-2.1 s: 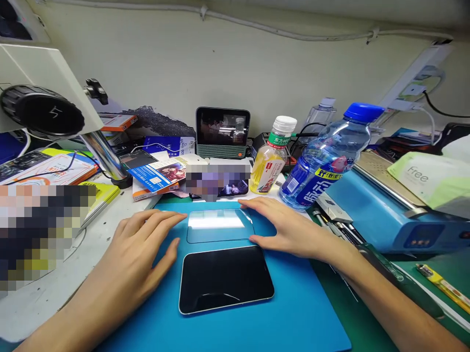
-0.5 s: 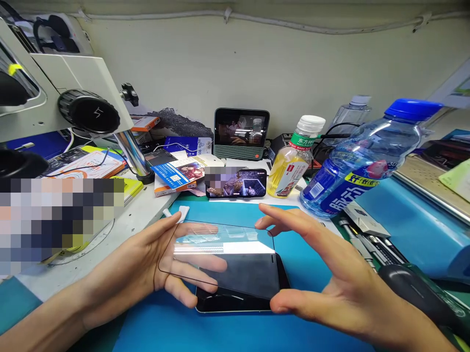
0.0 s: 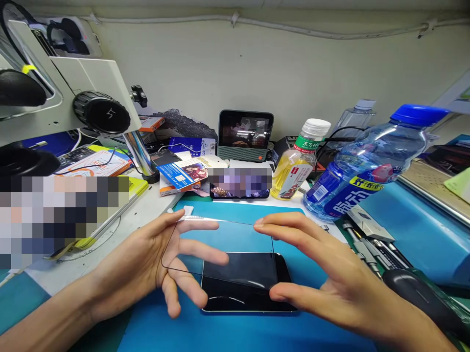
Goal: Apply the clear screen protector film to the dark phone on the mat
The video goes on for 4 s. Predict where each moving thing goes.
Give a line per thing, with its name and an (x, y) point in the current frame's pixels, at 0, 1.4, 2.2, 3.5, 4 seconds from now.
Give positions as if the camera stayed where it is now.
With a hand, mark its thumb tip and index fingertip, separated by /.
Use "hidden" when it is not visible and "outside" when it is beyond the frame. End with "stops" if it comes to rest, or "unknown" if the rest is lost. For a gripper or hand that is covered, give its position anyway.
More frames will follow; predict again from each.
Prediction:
clear screen protector with black border: (220, 252) (239, 252) (261, 256) (251, 280) (251, 280)
left hand: (194, 210)/(223, 226) (204, 288)/(233, 257) (207, 289)/(226, 227) (204, 309)/(231, 248) (202, 308)/(230, 246)
right hand: (270, 290)/(257, 232) (285, 256)/(261, 216) (295, 277)/(278, 218) (283, 305)/(273, 245) (286, 310)/(271, 246)

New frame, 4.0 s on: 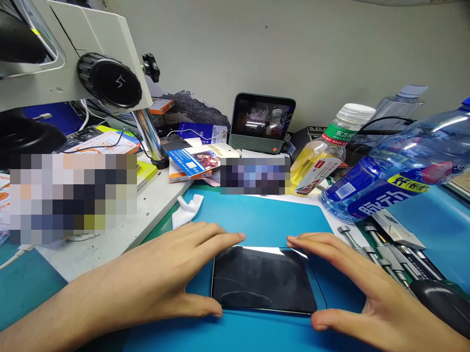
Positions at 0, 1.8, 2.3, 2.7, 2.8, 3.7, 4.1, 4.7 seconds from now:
clear screen protector with black border: (267, 279) (259, 264) (235, 248) (267, 279) stops
left hand: (214, 302)/(246, 241) (229, 307)/(244, 233) (229, 305)/(243, 231) (215, 281)/(233, 245) (204, 250)/(224, 260) (193, 252)/(223, 268) (193, 253)/(224, 265) (219, 305)/(232, 258)

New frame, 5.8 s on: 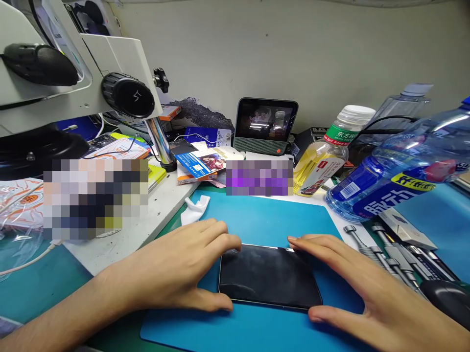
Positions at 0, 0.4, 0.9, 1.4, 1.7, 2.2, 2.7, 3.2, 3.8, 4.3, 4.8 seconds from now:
left hand: (226, 307)/(238, 253) (227, 301)/(238, 253) (218, 290)/(239, 257) (218, 288)/(238, 257) (220, 288)/(240, 258) (221, 286)/(240, 256) (222, 289)/(240, 255) (212, 269)/(234, 253) (199, 246)/(223, 265) (205, 244)/(221, 259) (202, 249)/(225, 266)
right hand: (308, 304)/(291, 243) (307, 302)/(290, 244) (310, 310)/(288, 240) (312, 309)/(290, 244) (311, 311)/(288, 245) (311, 314)/(289, 247) (310, 309)/(289, 248) (310, 303)/(293, 246) (312, 305)/(293, 244) (311, 301)/(292, 244) (309, 309)/(289, 246)

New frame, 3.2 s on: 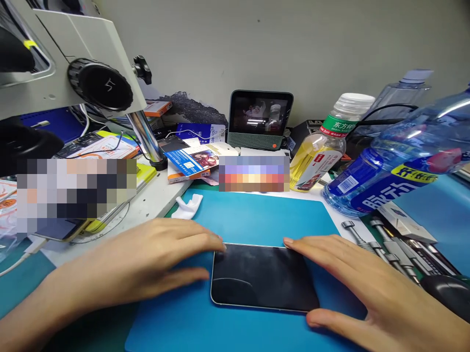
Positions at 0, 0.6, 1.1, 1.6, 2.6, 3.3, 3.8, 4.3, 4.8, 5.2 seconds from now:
left hand: (203, 272)/(226, 255) (189, 248)/(215, 267) (195, 246)/(213, 261) (192, 252)/(217, 268) (205, 256)/(224, 265) (226, 311)/(236, 266) (226, 302)/(238, 269) (221, 306)/(243, 262) (234, 310)/(242, 242) (237, 315)/(234, 245)
right hand: (307, 304)/(288, 244) (310, 305)/(290, 242) (308, 301)/(288, 242) (306, 311)/(285, 245) (305, 308)/(280, 243) (306, 322)/(280, 244) (307, 325)/(282, 245) (313, 317)/(286, 244) (263, 329)/(234, 261) (276, 337)/(242, 268)

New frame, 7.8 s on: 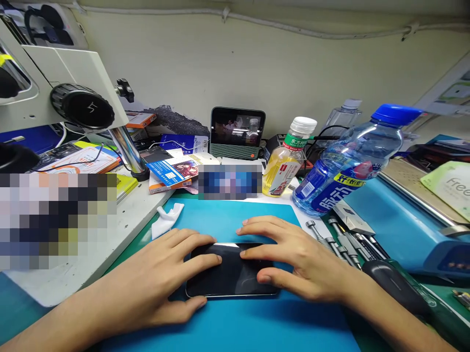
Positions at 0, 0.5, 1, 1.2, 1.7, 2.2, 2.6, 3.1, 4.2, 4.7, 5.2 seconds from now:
right hand: (254, 282)/(238, 259) (268, 256)/(242, 249) (243, 261)/(234, 239) (246, 264)/(232, 236) (245, 273)/(231, 236) (252, 254)/(234, 234) (258, 263)/(234, 238) (261, 260)/(235, 240) (256, 265)/(235, 243) (264, 246)/(239, 240) (261, 249)/(238, 240)

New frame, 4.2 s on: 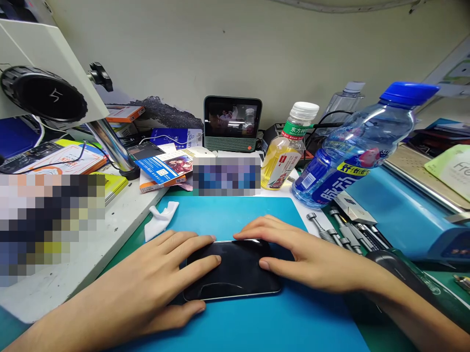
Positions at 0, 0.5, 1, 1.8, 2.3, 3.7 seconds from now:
left hand: (193, 286)/(220, 261) (193, 285)/(221, 260) (195, 287)/(222, 262) (194, 286)/(223, 262) (194, 287)/(222, 263) (200, 293)/(224, 261)
right hand: (257, 263)/(234, 241) (265, 242)/(239, 237) (262, 246)/(238, 238) (271, 285)/(239, 243) (266, 282)/(236, 227) (264, 286)/(235, 233)

